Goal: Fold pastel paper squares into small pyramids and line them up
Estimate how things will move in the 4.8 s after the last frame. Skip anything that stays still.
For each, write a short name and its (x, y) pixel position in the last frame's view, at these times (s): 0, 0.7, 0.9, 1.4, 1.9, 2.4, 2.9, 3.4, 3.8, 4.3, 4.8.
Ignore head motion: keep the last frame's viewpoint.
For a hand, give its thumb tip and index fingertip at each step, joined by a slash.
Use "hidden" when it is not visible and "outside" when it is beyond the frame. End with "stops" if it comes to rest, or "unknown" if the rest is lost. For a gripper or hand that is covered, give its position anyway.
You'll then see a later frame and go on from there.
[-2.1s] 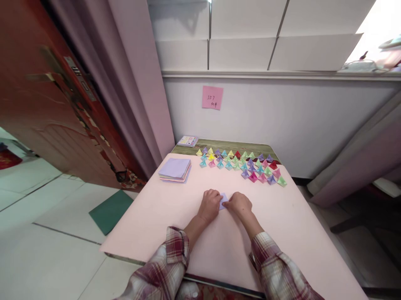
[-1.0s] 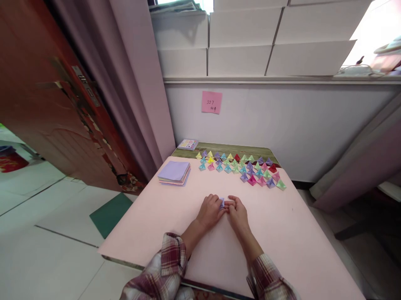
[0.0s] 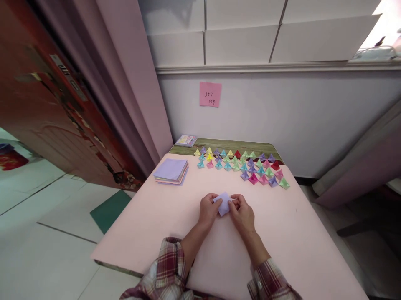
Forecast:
left hand: (222, 200)/(221, 199) (221, 215)/(224, 206) (221, 214)/(224, 207) (219, 204)/(220, 206) (216, 201)/(216, 204) (217, 201)/(215, 204) (217, 202)/(217, 202) (220, 214)/(226, 208) (220, 215)/(227, 207) (217, 218)/(227, 208) (218, 217)/(225, 211)
right hand: (231, 202)/(232, 199) (227, 216)/(227, 207) (226, 221)/(227, 205) (230, 205)/(229, 207) (230, 202)/(232, 207) (229, 201)/(232, 207) (227, 204)/(222, 202) (227, 205)/(222, 198) (227, 205)/(222, 197) (222, 199)/(226, 196) (222, 200)/(225, 202)

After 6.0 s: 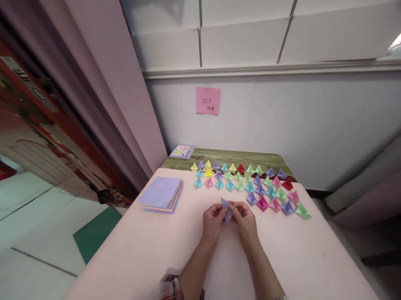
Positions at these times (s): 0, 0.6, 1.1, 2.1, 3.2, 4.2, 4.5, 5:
lavender folded origami paper: (227, 209) (227, 214) (226, 217) (230, 208) (226, 209) (224, 207) (222, 205) (226, 211)
left hand: (228, 209)/(228, 210) (226, 207)/(223, 214) (221, 205)/(221, 214) (224, 208)/(226, 210) (226, 208)/(225, 213) (226, 208)/(230, 212) (222, 204)/(225, 211) (225, 207)/(227, 215)
right hand: (231, 208)/(233, 207) (232, 207)/(232, 215) (230, 209)/(230, 215) (236, 204)/(235, 207) (234, 208)/(233, 207) (232, 210)/(232, 209) (231, 211)/(229, 211) (231, 209)/(227, 206)

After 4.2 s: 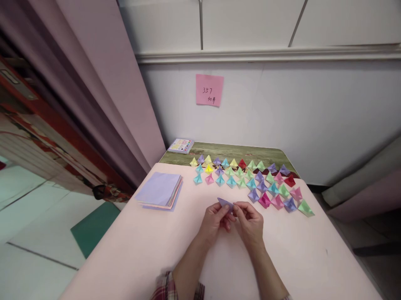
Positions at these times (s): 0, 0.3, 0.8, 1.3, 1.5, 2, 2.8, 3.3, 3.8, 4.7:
left hand: (228, 206)/(232, 209) (224, 202)/(227, 209) (228, 205)/(229, 213) (229, 207)/(223, 197) (229, 208)/(223, 196) (230, 208)/(227, 211) (227, 206)/(228, 208) (232, 211)/(229, 202) (229, 206)/(228, 210) (230, 206)/(227, 202)

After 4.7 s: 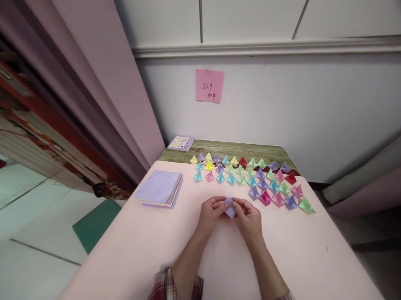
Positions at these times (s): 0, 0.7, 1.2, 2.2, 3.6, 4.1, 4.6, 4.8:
lavender folded origami paper: (229, 208) (229, 218) (227, 205) (230, 207) (231, 207) (232, 202) (228, 201) (230, 205)
left hand: (230, 204)/(227, 200) (231, 209)/(228, 210) (222, 200)/(222, 203) (229, 205)/(226, 207) (226, 201)/(226, 204) (229, 205)/(227, 204) (227, 201)/(227, 208) (228, 203)/(228, 209)
right hand: (233, 203)/(232, 201) (231, 208)/(229, 208) (234, 204)/(232, 204) (235, 203)/(231, 201) (235, 204)/(236, 208) (235, 204)/(236, 207) (233, 206)/(233, 208) (235, 204)/(233, 204)

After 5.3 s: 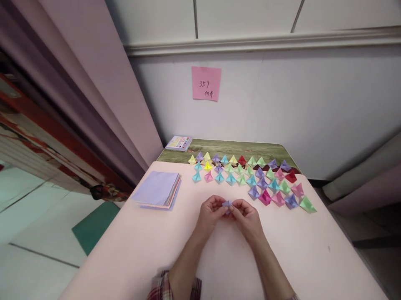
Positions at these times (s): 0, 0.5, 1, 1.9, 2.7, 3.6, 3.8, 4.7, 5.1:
left hand: (230, 207)/(225, 203) (232, 208)/(227, 204) (233, 209)/(230, 212) (229, 208)/(231, 211) (231, 206)/(231, 210) (228, 204)/(227, 203) (228, 205)/(227, 206) (228, 204)/(226, 207) (228, 204)/(221, 198)
right hand: (231, 207)/(232, 208) (232, 205)/(231, 204) (233, 207)/(232, 202) (237, 213)/(228, 209) (232, 207)/(232, 209) stops

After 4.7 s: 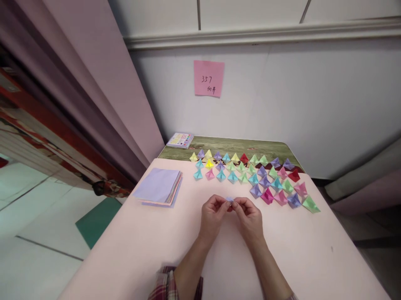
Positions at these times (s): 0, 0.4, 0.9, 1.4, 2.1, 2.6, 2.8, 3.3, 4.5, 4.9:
lavender folded origami paper: (229, 201) (229, 202) (228, 201) (228, 204) (237, 210) (235, 210) (233, 210) stops
left hand: (230, 202)/(228, 205) (230, 202)/(223, 196) (229, 203)/(227, 198) (221, 202)/(223, 199) (231, 212)/(239, 205) (225, 207)/(231, 209) (223, 207)/(228, 208) (231, 212)/(233, 213) (228, 217)/(231, 213) (228, 216)/(230, 213)
right hand: (234, 204)/(234, 204) (233, 203)/(236, 201) (234, 206)/(233, 206) (244, 202)/(239, 196) (242, 203)/(241, 205) (243, 206)/(242, 209) (243, 207)/(241, 210) (239, 212)/(236, 211) (240, 212)/(238, 211) (238, 210)/(239, 214)

